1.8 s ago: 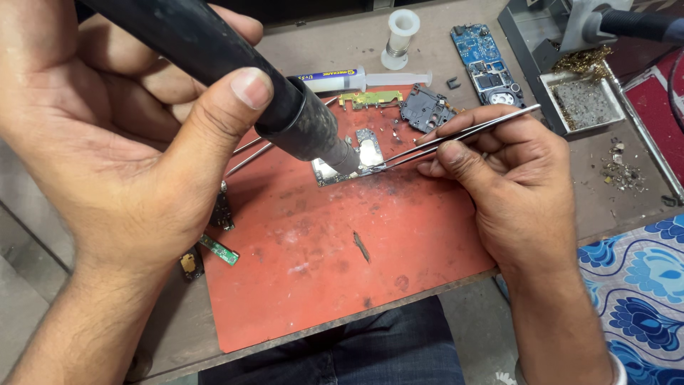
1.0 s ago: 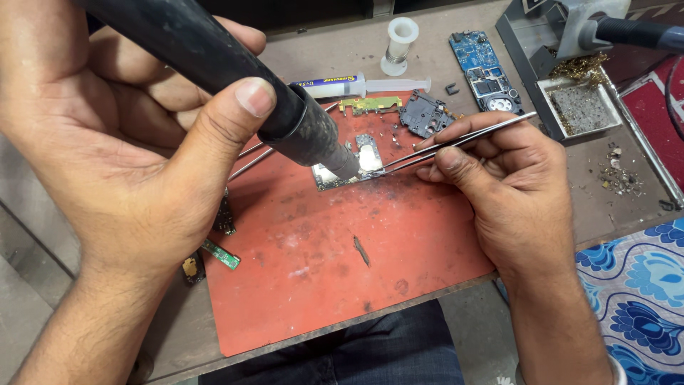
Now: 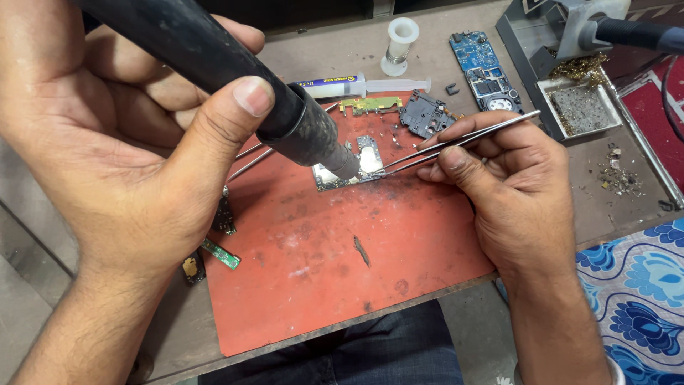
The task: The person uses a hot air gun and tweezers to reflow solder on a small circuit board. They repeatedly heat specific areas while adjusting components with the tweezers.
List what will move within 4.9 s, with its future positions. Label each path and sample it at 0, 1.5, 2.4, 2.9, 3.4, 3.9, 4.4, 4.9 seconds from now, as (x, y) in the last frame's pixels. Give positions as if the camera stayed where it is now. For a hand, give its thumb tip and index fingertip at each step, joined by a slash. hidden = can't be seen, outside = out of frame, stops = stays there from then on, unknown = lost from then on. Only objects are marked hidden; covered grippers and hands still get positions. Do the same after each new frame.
left hand: (250, 76)/outside (251, 74)/outside (256, 84)/outside (251, 85)/outside (242, 96)/outside (254, 83)/outside (252, 81)/outside (262, 72)/outside

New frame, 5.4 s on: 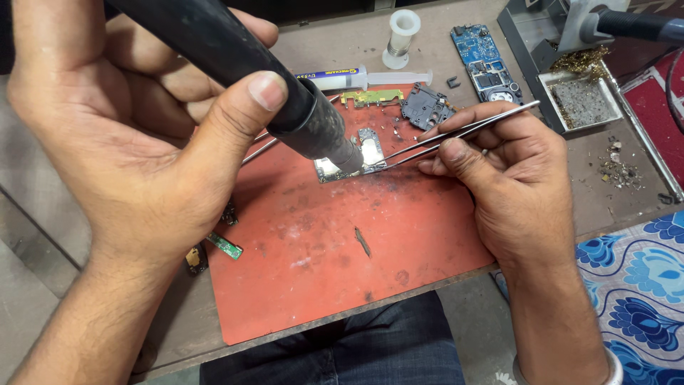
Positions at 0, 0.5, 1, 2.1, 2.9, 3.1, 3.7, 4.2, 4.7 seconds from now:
black hot air gun: (238, 62) (224, 57) (225, 59) (226, 62) (209, 51) (194, 44) (176, 57) (168, 53) (166, 49)
long metal tweezers: (455, 134) (452, 135) (450, 138) (447, 140) (451, 137) (456, 136) (431, 144) (425, 147) (423, 149)
left hand: (250, 86)/outside (256, 63)/outside (255, 61)/outside (258, 67)/outside (237, 63)/outside (218, 60)/outside (211, 70)/outside (207, 62)/outside (208, 62)/outside
right hand: (445, 138)/(448, 120) (444, 140)/(444, 124) (442, 143)/(442, 125) (441, 145)/(445, 126) (444, 146)/(446, 127) (442, 145)/(446, 126) (427, 154)/(429, 129) (421, 157)/(426, 136) (418, 157)/(423, 138)

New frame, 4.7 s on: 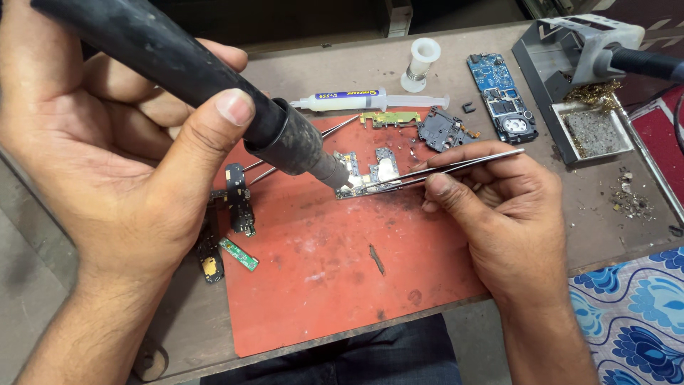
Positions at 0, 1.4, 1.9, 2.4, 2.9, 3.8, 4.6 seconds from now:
black hot air gun: (199, 75) (209, 85) (201, 80) (210, 84) stops
left hand: (238, 88)/outside (233, 116)/outside (239, 93)/outside (249, 98)/outside stops

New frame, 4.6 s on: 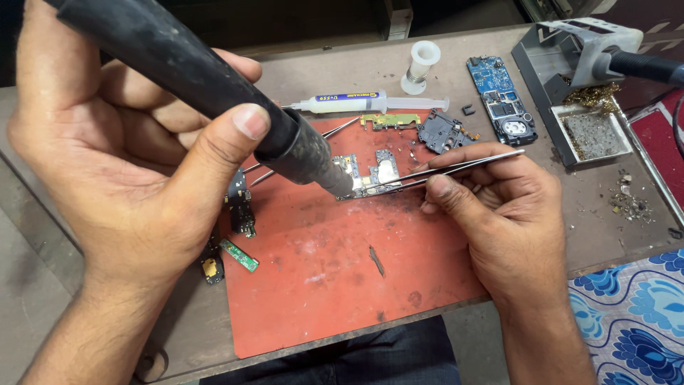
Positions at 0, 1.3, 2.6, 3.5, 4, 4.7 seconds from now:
left hand: (250, 100)/outside (255, 106)/outside (234, 113)/outside (245, 105)/outside (249, 103)/outside (251, 106)/outside

